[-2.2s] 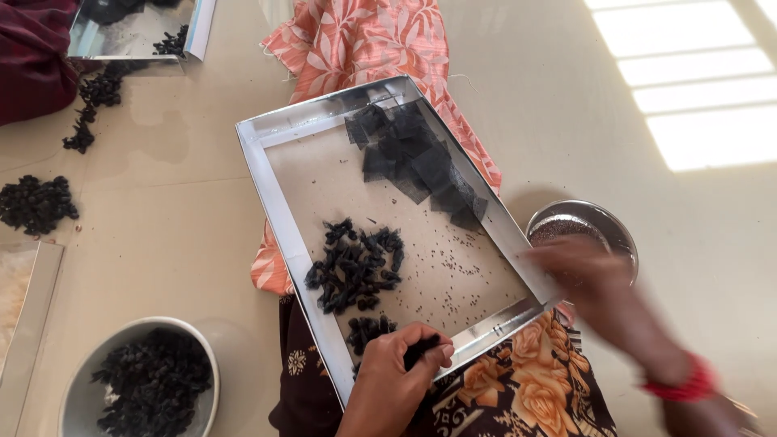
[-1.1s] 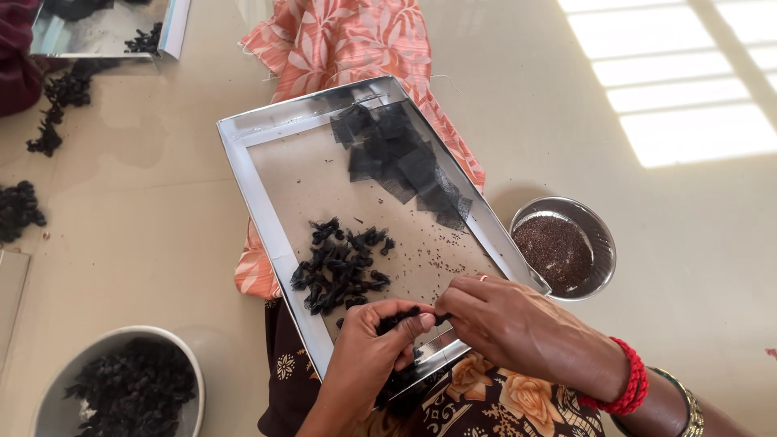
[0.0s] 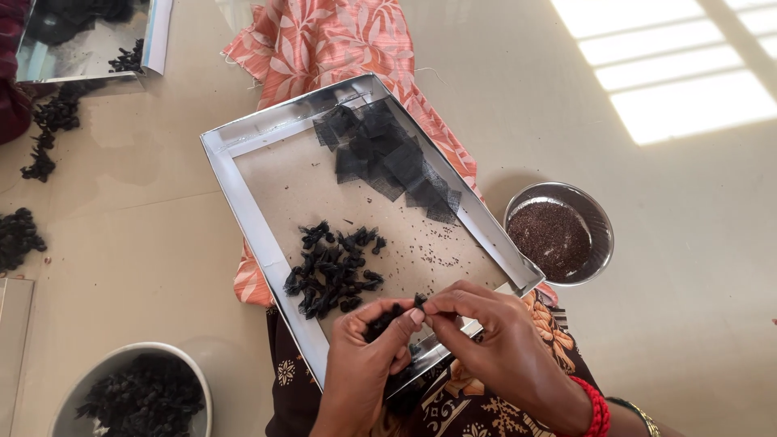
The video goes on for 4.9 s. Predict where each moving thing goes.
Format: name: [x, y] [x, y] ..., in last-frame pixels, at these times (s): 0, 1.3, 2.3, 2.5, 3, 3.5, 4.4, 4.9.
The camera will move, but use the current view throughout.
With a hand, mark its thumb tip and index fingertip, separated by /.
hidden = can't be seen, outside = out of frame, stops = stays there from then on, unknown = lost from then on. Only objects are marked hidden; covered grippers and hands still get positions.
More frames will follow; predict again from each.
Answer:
black fabric bud garland: [386, 328] [409, 330] [415, 327] [405, 322] [418, 326] [417, 328] [408, 325] [390, 314]
left hand: [415, 313]/[419, 306] [429, 320]/[430, 316] [432, 319]/[438, 309] [429, 312]/[429, 314] [433, 319]/[442, 305] [431, 319]/[432, 311] [412, 299]/[421, 305] [407, 296]/[407, 295]
right hand: [434, 320]/[428, 312] [459, 312]/[450, 315] [465, 284]/[455, 284] [480, 281]/[471, 294] [473, 299]/[454, 299] [469, 282]/[456, 268] [602, 247]/[592, 267] [481, 342]/[452, 327]

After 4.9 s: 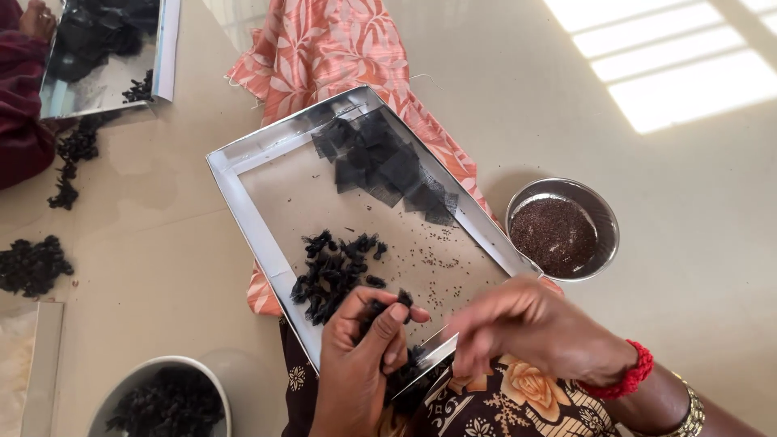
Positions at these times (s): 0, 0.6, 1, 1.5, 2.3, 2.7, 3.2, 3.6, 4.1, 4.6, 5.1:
black fabric bud garland: [381, 323] [390, 326] [384, 332] [356, 351] [388, 347] [365, 342] [370, 335] [381, 341] [390, 341] [386, 334] [400, 344]
left hand: [396, 305]/[397, 303] [395, 307]/[407, 303] [384, 312]/[390, 313] [376, 331]/[377, 320] [412, 337]/[418, 330] [380, 320]/[389, 304] [380, 307]/[373, 299] [398, 312]/[399, 307] [396, 313]/[415, 311] [386, 315]/[398, 306] [425, 338]/[431, 307]
right hand: [469, 346]/[439, 332] [441, 342]/[391, 331] [559, 261]/[556, 268] [630, 293]/[618, 289] [456, 335]/[433, 344] [484, 331]/[458, 334] [493, 319]/[468, 297] [443, 326]/[380, 278] [423, 337]/[391, 318] [561, 259]/[530, 268] [464, 322]/[413, 306]

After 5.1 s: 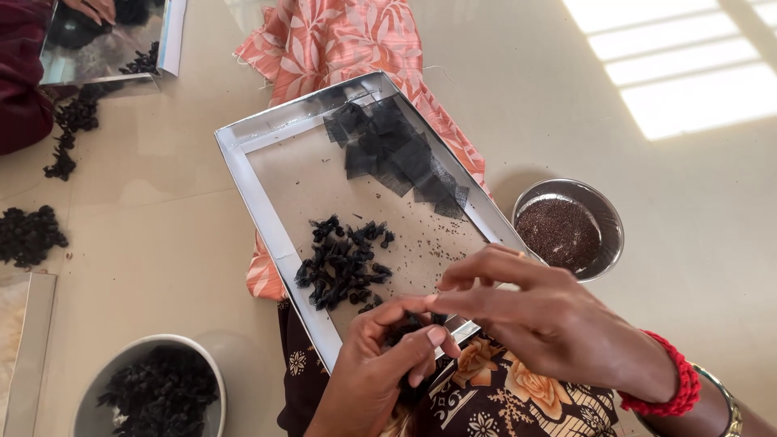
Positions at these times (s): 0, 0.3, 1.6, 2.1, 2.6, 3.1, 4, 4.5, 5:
black fabric bud garland: [409, 336] [408, 344] [420, 343] [416, 342] [403, 339] [386, 330] [394, 320] [386, 336] [383, 339]
left hand: [435, 331]/[442, 300] [440, 338]/[445, 298] [443, 330]/[431, 271] [443, 328]/[436, 281] [426, 326]/[429, 279] [399, 303]/[406, 294] [398, 299]/[405, 292] [401, 310]/[395, 309] [387, 305]/[394, 303]
right hand: [478, 317]/[429, 297] [473, 318]/[428, 302] [442, 302]/[442, 310] [451, 294]/[441, 300] [458, 263]/[459, 272] [449, 320]/[431, 311] [614, 256]/[590, 239] [478, 320]/[454, 302] [446, 321]/[396, 288]

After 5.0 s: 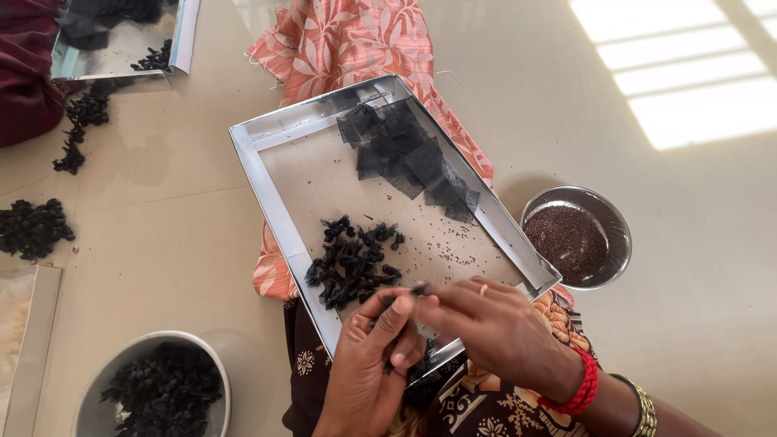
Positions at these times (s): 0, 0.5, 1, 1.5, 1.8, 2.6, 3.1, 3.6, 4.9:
black fabric bud garland: [395, 334] [408, 329] [400, 337] [411, 349] [414, 349] [394, 334] [393, 326] [394, 328] [410, 317]
small black fabric bud: hidden hidden hidden hidden [391, 271] [400, 267] [406, 293] [404, 295] hidden
left hand: [399, 300]/[406, 298] [412, 312]/[422, 305] [432, 342]/[424, 329] [436, 343]/[430, 346] [438, 347]/[438, 353] [420, 328]/[427, 335] [401, 303]/[407, 298] [409, 306]/[405, 307] [425, 307]/[418, 304]
right hand: [458, 317]/[409, 282] [443, 348]/[408, 333] [651, 289]/[637, 306] [532, 253]/[509, 231] [402, 266]/[392, 261] [410, 268]/[405, 259] [418, 297]/[411, 295] [419, 311]/[412, 298] [452, 290]/[448, 291]

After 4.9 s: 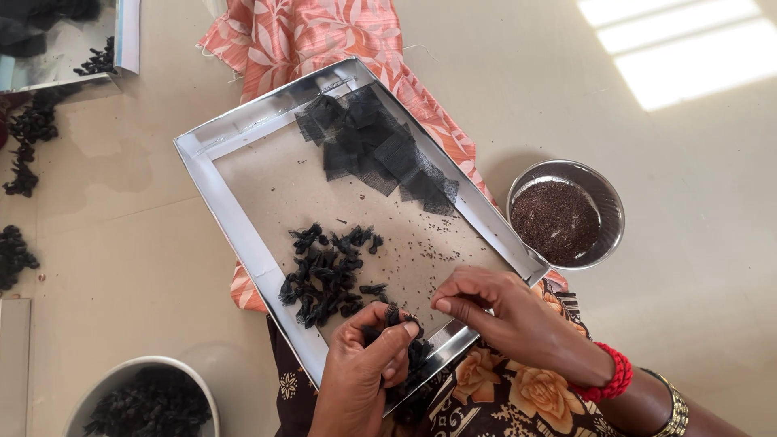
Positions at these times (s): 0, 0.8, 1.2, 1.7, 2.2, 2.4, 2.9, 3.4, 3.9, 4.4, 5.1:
black fabric bud garland: [395, 340] [393, 338] [394, 336] [401, 335] [402, 341] [403, 340] [397, 333] [386, 333] [398, 334] [391, 343] [379, 336]
left hand: [411, 328]/[404, 325] [411, 317]/[411, 313] [412, 316]/[416, 310] [414, 323]/[414, 320] [422, 336]/[426, 331] [415, 328]/[415, 323] [414, 324]/[410, 315] [388, 313]/[395, 311] [418, 318]/[421, 319] [415, 326]/[416, 321] [370, 316]/[377, 312]
right hand: [438, 307]/[434, 307] [439, 349]/[430, 358] [433, 377]/[430, 383] [449, 298]/[435, 297] [450, 343]/[440, 346] [459, 287]/[442, 286] [429, 320]/[413, 307] [514, 272]/[484, 275] [465, 338]/[413, 286] [436, 300]/[404, 260] [554, 259]/[522, 273]

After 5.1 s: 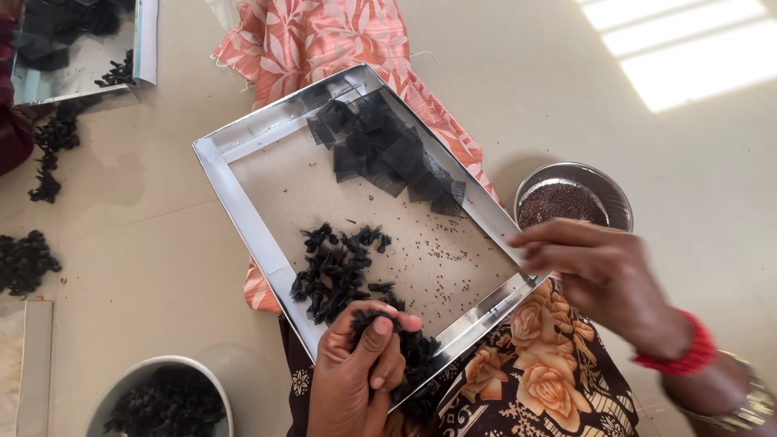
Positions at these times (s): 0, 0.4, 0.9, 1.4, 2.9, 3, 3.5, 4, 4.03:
black fabric bud garland: [388, 336] [402, 335] [396, 340] [385, 334] [374, 343] [372, 343] [392, 347] [392, 336] [393, 336]
small black fabric bud: [384, 243] [384, 243] [384, 243] [384, 243] [384, 268] [388, 295] [422, 324] [416, 313] [416, 312]
left hand: [380, 317]/[387, 313] [424, 318]/[427, 318] [416, 324]/[416, 324] [394, 320]/[404, 315] [386, 322]/[395, 322] [375, 317]/[384, 317] [420, 325]/[423, 325] [415, 320]/[413, 317] [414, 320]/[411, 318]
right hand: [560, 261]/[528, 274] [470, 323]/[428, 273] [449, 293]/[425, 243] [457, 347]/[400, 338] [399, 270]/[393, 265] [406, 295]/[395, 295] [425, 330]/[421, 323] [438, 328]/[411, 285] [438, 325]/[411, 283]

